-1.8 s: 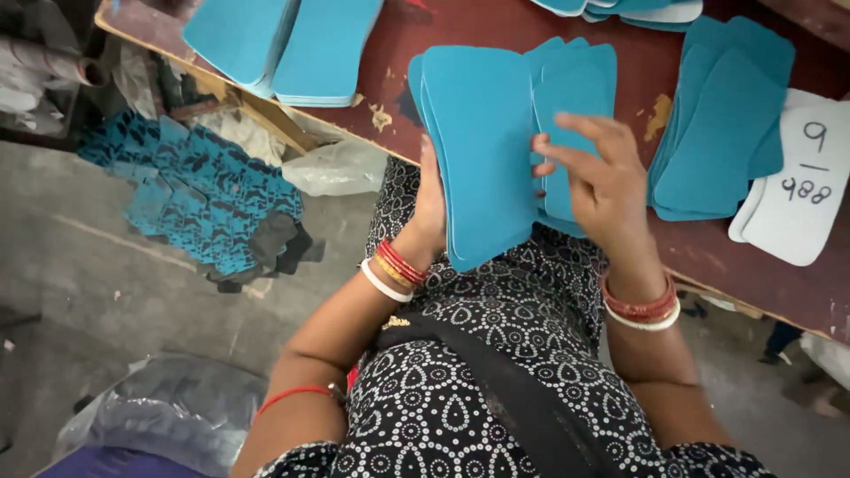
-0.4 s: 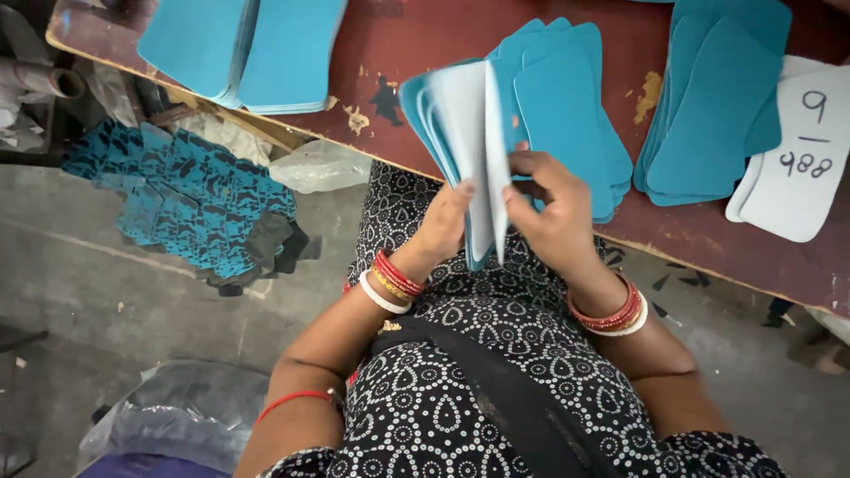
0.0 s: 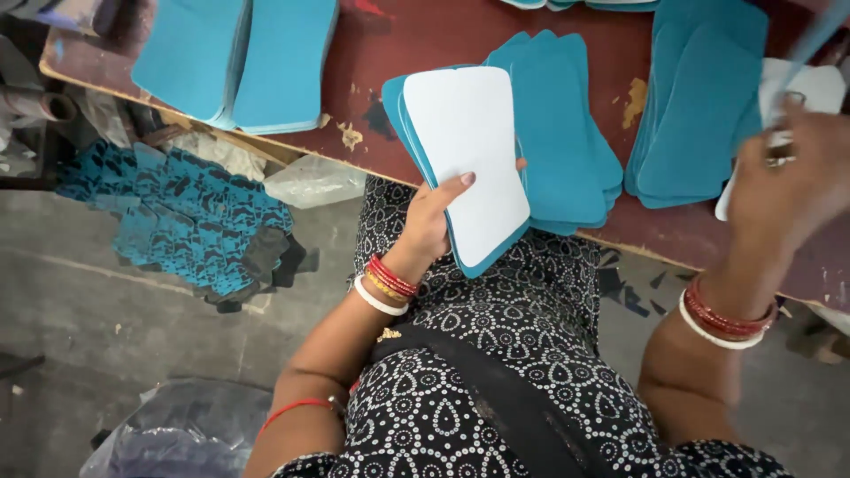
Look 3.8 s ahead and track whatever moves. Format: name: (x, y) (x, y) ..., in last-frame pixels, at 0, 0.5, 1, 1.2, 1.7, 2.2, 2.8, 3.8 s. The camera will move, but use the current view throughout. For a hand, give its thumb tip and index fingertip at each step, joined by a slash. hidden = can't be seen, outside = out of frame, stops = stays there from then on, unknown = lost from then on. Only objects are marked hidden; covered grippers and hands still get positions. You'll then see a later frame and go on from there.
stack of teal and white fabric pieces: (458, 162) (446, 148) (449, 147) (477, 154) (473, 138) (467, 151) (441, 124) (470, 132)
teal fabric piece with white back: (804, 56) (729, 129) (729, 129) (729, 129) (729, 129) (729, 129) hidden hidden
teal fabric piece with white back: (471, 159) (477, 172) (581, 110) (581, 110) (581, 110) (581, 110) (581, 110) hidden
teal fabric piece with white back: hidden hidden (462, 157) (487, 162) (496, 143) (588, 119) (722, 131) (722, 131)
left hand: (469, 176)/(497, 141) (469, 166)/(484, 154) (419, 142)/(478, 126) (457, 154)/(506, 143) (456, 151)/(499, 140) (468, 154)/(502, 144) (444, 141)/(475, 130) (478, 175)/(504, 162)
right hand: (753, 160)/(755, 131) (498, 202)/(519, 157) (554, 166)/(569, 129) (518, 164)/(557, 104) (492, 189)/(530, 133) (625, 160)/(630, 153) (542, 173)/(559, 152) (513, 191)/(518, 184)

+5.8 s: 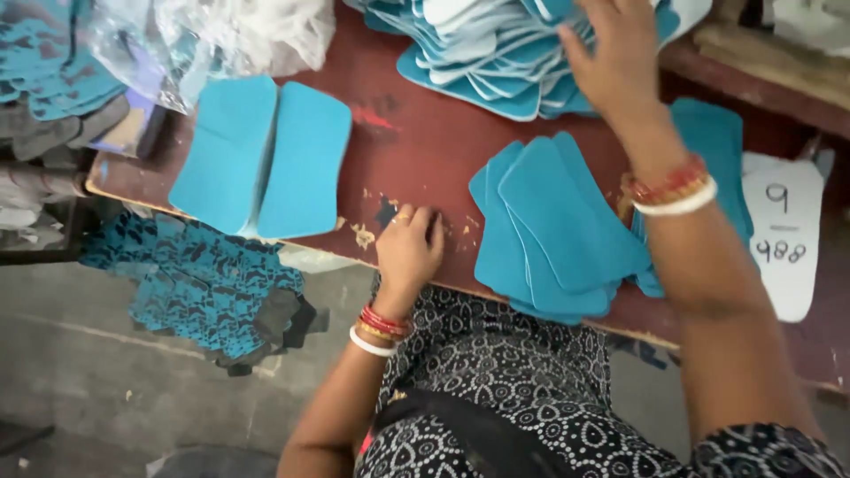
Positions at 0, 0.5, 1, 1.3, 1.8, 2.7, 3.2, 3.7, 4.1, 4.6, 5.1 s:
stack of teal and white fabric pieces: hidden outside (429, 187) (435, 216) (456, 258) (405, 246) (448, 241) (476, 246) (446, 242) (477, 247) (510, 256)
teal fabric piece with white back: hidden hidden hidden (432, 215) (460, 260) (515, 230) (535, 224) hidden hidden hidden hidden
teal fabric piece with white back: hidden hidden hidden hidden hidden (417, 256) (628, 216) (674, 229) stops
teal fabric piece with white back: hidden hidden hidden hidden hidden hidden (449, 245) (481, 250) (527, 235) (546, 235) hidden
left hand: (438, 218)/(432, 214) (428, 215)/(422, 213) (462, 246)/(452, 207) (443, 251)/(457, 229) (372, 251)/(456, 227) (416, 272)/(420, 253) (458, 264)/(470, 249) (491, 279)/(502, 265) (439, 269)/(445, 243) (464, 285)/(461, 247) (509, 292)/(499, 253)
right hand: (564, 41)/(577, 8) outside (489, 237)/(477, 203) (512, 271)/(514, 246) (502, 294)/(508, 275) (524, 263)/(541, 223) (643, 240)/(669, 237) (504, 283)/(525, 243) (542, 253)/(564, 216) (478, 300)/(498, 250) (512, 303)/(503, 288)

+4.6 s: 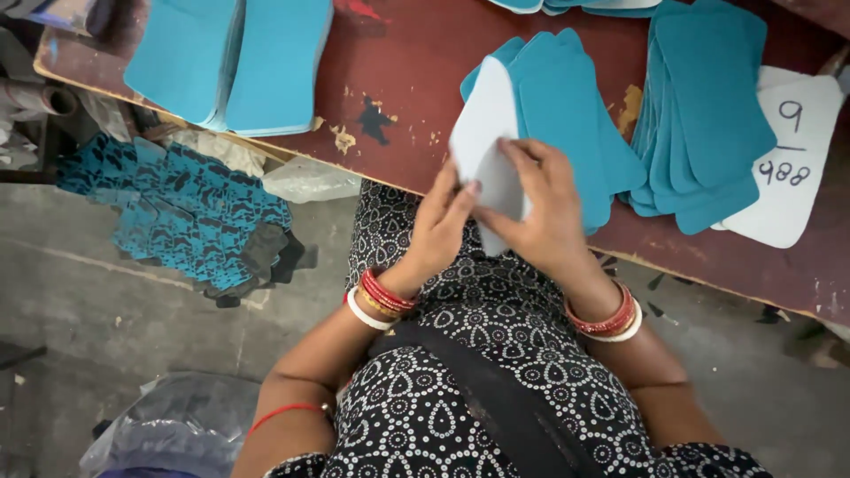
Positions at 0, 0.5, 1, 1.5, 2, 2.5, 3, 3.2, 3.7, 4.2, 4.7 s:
stack of teal and white fabric pieces: (487, 143) (522, 155) hidden hidden hidden hidden hidden hidden hidden hidden hidden
stack of teal and white fabric pieces: hidden hidden hidden hidden outside outside (391, 14) (387, 19) outside (401, 92) (429, 131)
teal fabric piece with white back: hidden hidden hidden hidden hidden hidden hidden hidden hidden (402, 103) (530, 131)
left hand: (471, 186)/(469, 147) (517, 198)/(510, 156) (505, 116)/(477, 65) (432, 121)/(423, 103) (426, 116)/(421, 110) (429, 110)/(426, 104) (431, 110)/(427, 104) (430, 114)/(425, 106) (429, 112)/(425, 104) (405, 112)/(433, 95) (424, 140)/(463, 131)
right hand: (484, 201)/(511, 143) (520, 205)/(512, 189) (751, 136)/(779, 111) outside outside outside outside (412, 20)/outside outside (411, 105)/(410, 4) (535, 130)/(603, 78)

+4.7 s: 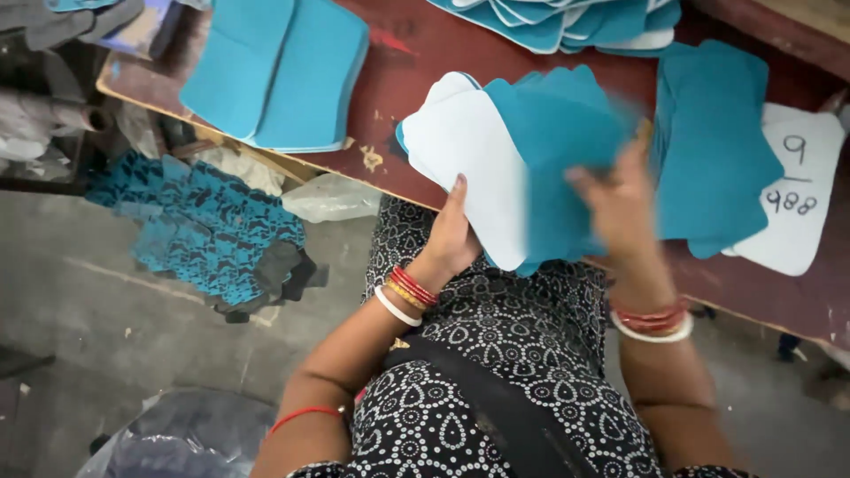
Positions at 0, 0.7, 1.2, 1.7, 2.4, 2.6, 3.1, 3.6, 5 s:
stack of teal and white fabric pieces: (467, 166) (452, 156) (469, 175) (467, 173) (478, 169) (468, 157) (489, 173) (474, 168) (461, 163)
teal fabric piece with white back: (571, 173) (592, 147) hidden hidden hidden hidden hidden hidden hidden
teal fabric piece with white back: hidden (468, 164) (566, 146) (618, 150) hidden hidden hidden hidden hidden
teal fabric piece with white back: hidden hidden hidden hidden (500, 169) (502, 166) (726, 129) hidden hidden
left hand: (463, 175)/(499, 167) (463, 185)/(485, 178) (452, 181)/(473, 172) (458, 189)/(470, 178) (476, 198)/(490, 184) (466, 186)/(476, 172) (478, 193)/(486, 176) (478, 195)/(493, 184) (500, 224)/(501, 209)
right hand: (573, 170)/(640, 126) (486, 221)/(509, 184) (586, 182)/(603, 171) (522, 208)/(541, 170) (553, 189)/(579, 142) (546, 205)/(554, 176) (567, 185)/(575, 154) (501, 219)/(516, 162) (516, 231)/(521, 203)

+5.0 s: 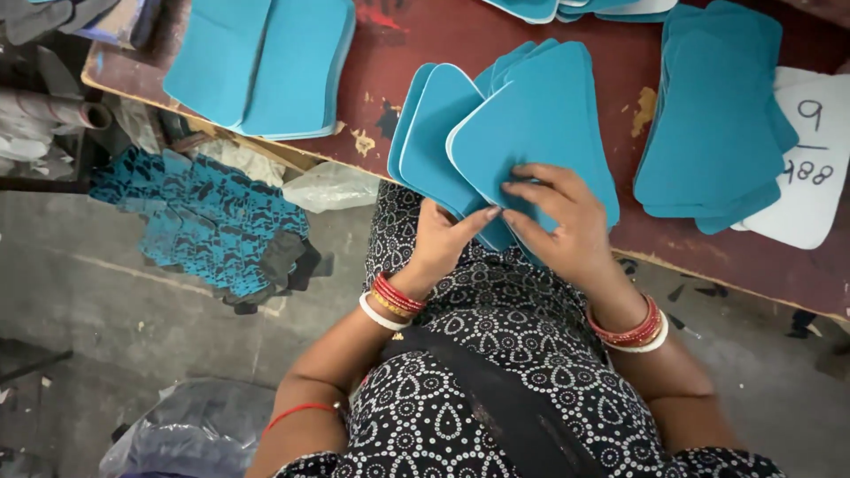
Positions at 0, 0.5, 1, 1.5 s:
stack of teal and white fabric pieces: (449, 149) (472, 143) (486, 142) (486, 141)
few teal and white fabric pieces: (511, 159) (604, 134) (720, 120) (720, 120)
left hand: (491, 212)/(491, 195) (463, 176)/(481, 164) (483, 191)/(494, 175) (480, 192)/(493, 182)
right hand: (505, 219)/(509, 189) (616, 163)/(620, 146) (571, 175)/(550, 158) (501, 206)/(511, 179)

